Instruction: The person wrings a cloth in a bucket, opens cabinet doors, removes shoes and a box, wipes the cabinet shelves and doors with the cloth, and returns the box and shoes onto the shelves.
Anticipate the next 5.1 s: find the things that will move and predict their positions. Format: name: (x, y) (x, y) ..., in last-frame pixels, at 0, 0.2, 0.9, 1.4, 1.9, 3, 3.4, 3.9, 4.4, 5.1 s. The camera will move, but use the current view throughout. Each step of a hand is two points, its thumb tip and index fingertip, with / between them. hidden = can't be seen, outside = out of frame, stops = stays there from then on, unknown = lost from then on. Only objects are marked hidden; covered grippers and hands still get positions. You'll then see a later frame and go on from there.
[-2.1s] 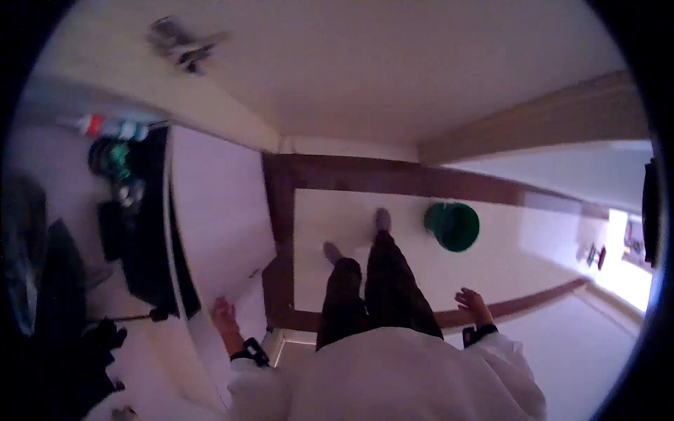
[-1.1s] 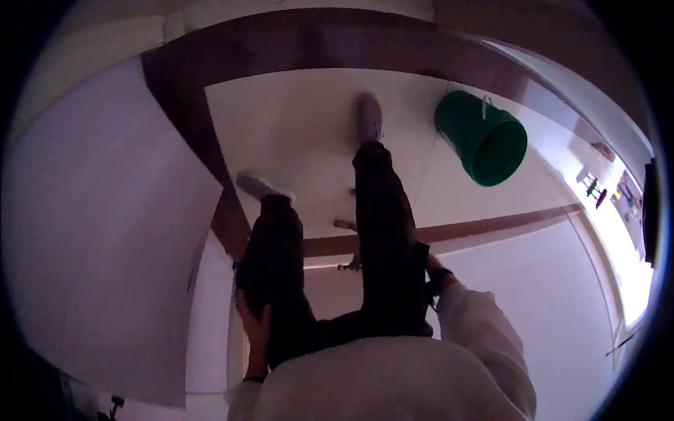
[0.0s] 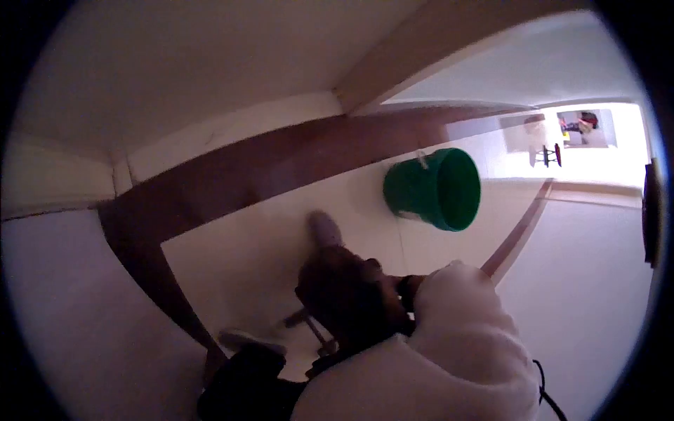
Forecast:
green plastic bucket: (435, 189) (435, 189) (461, 200) (449, 232) (427, 266) (443, 275) (440, 273) (445, 291) stops
right hand: (379, 296)/(374, 294) (392, 269)/(388, 263) (437, 217)/(436, 213) (423, 264)/(423, 259) (397, 296)/(396, 291) (411, 291)/(408, 288) (406, 292)/(404, 285) (371, 279)/(364, 260) (358, 273)/(352, 257) (403, 282)/(395, 273)

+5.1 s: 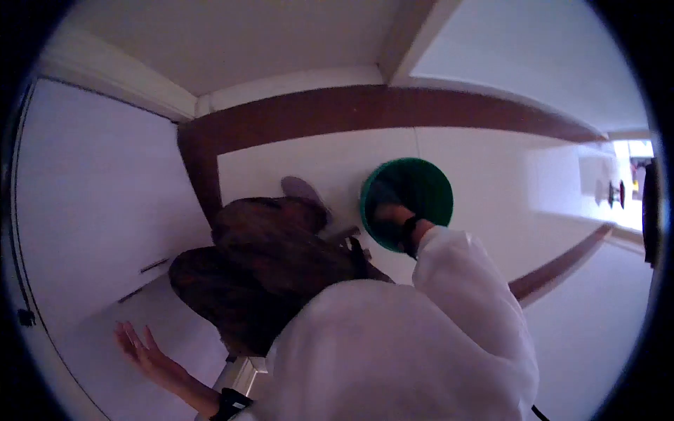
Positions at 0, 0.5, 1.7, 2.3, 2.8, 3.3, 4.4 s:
dark olive cloth: hidden (402, 206) (387, 211) (385, 202) (381, 220) (385, 214) (393, 211)
left hand: (133, 342)/(117, 331) (377, 192)/(374, 179) (383, 208)/(390, 203) (383, 206)/(369, 190) (383, 201)/(374, 201) (380, 200)/(376, 203) (388, 198)/(378, 189)
right hand: (376, 207)/(373, 199) (419, 208)/(415, 203) (396, 187)/(401, 189) (392, 201)/(395, 200) (382, 220)/(382, 217) (397, 202)/(391, 202) (403, 197)/(403, 200)

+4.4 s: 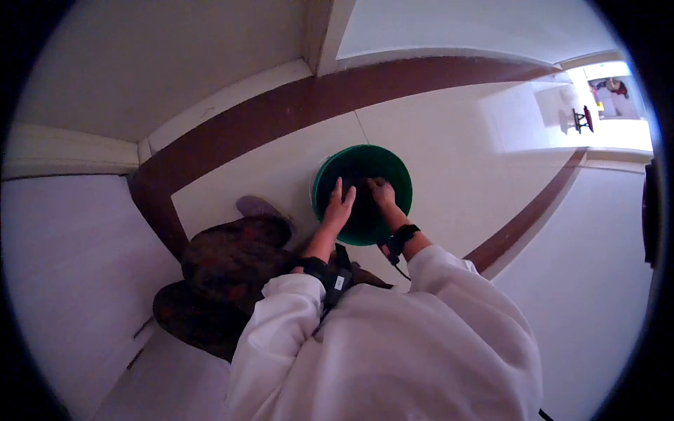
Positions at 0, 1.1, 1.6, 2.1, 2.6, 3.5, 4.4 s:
left hand: (353, 187)/(341, 180) (352, 199)/(347, 200) (363, 196)/(364, 197) (372, 220)/(362, 202) (372, 212)/(364, 201) (369, 205)/(361, 195) (371, 196)/(362, 187)
right hand: (369, 180)/(369, 183) (370, 201)/(368, 192) (376, 187)/(362, 184) (359, 192)/(359, 191) (370, 174)/(360, 179) (354, 176)/(353, 178) (380, 168)/(375, 169)

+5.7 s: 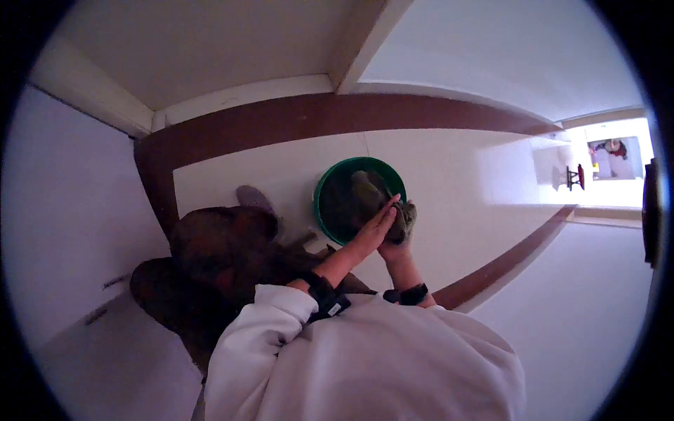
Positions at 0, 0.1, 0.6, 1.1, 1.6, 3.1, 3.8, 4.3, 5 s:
dark olive cloth: (383, 205) (386, 207) (306, 141) (225, 128) (181, 194) (189, 222) (178, 224) (199, 238) (202, 219)
white cabinet door: (79, 205) (79, 205) (79, 205) (79, 205) (79, 205) (79, 205) (70, 194) (100, 161) (179, 44)
left hand: (394, 214)/(398, 196) (393, 218)/(398, 200) (285, 161)/(282, 137) (200, 168)/(202, 152) (170, 222)/(160, 216) (193, 243)/(187, 238) (188, 228)/(182, 225) (196, 232)/(191, 235) (196, 219)/(186, 221)
right hand: (391, 214)/(383, 197) (410, 204)/(393, 194) (307, 121)/(291, 118) (253, 111)/(222, 108) (202, 142)/(189, 143) (185, 200)/(182, 195) (149, 197)/(146, 150) (188, 176)/(173, 145) (284, 59)/(280, 58)

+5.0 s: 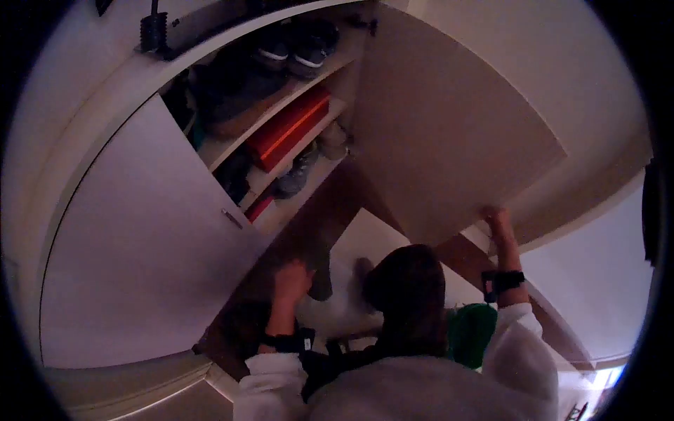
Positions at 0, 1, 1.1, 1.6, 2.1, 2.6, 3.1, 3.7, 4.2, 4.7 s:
dark olive cloth: (318, 278) (321, 250) (328, 250) (306, 228) (315, 223) (315, 224) (320, 223) (323, 224) (321, 221) (321, 228)
white cabinet door: (448, 132) (436, 158) stops
left hand: (314, 273)/(302, 264) (327, 274)/(319, 262) (332, 271)/(325, 259) (311, 240)/(307, 230) (315, 234)/(312, 225) (317, 235)/(313, 226) (320, 234)/(317, 226) (324, 234)/(319, 228) (323, 230)/(318, 224) (325, 239)/(318, 232)
right hand: (484, 212)/(481, 209) (350, 165)/(349, 161) (350, 166)/(349, 163) (336, 159)/(335, 156) (333, 146)/(340, 146) (329, 135)/(343, 123) (328, 130)/(340, 130) (312, 137)/(325, 129) (334, 157)/(344, 148) (331, 150)/(342, 143)

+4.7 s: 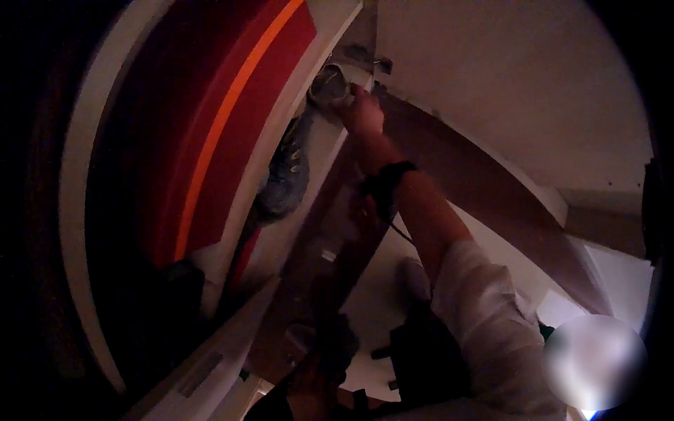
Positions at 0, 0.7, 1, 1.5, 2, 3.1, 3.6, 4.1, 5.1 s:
dark olive cloth: (336, 340) (330, 337) (335, 336) (327, 336) (332, 334) (326, 338) (331, 354) (317, 367) (425, 364)
beige lace-up sneaker: (337, 87) (323, 99) (322, 99) (322, 98) (338, 107) (364, 117) (350, 118) (418, 148) (561, 36)
left hand: (344, 369)/(330, 355) (341, 367)/(333, 355) (342, 370)/(334, 358) (336, 370)/(328, 356) (341, 367)/(332, 353) (336, 372)/(325, 355) (337, 390)/(322, 371) (326, 391)/(312, 376) (427, 385)/(414, 380)
right hand: (332, 109)/(353, 87) (323, 117)/(343, 94) (324, 117)/(343, 95) (326, 114)/(339, 96) (337, 128)/(356, 119) (378, 145)/(399, 136) (362, 139)/(385, 130) (464, 158)/(477, 136) (475, 142)/(481, 71)

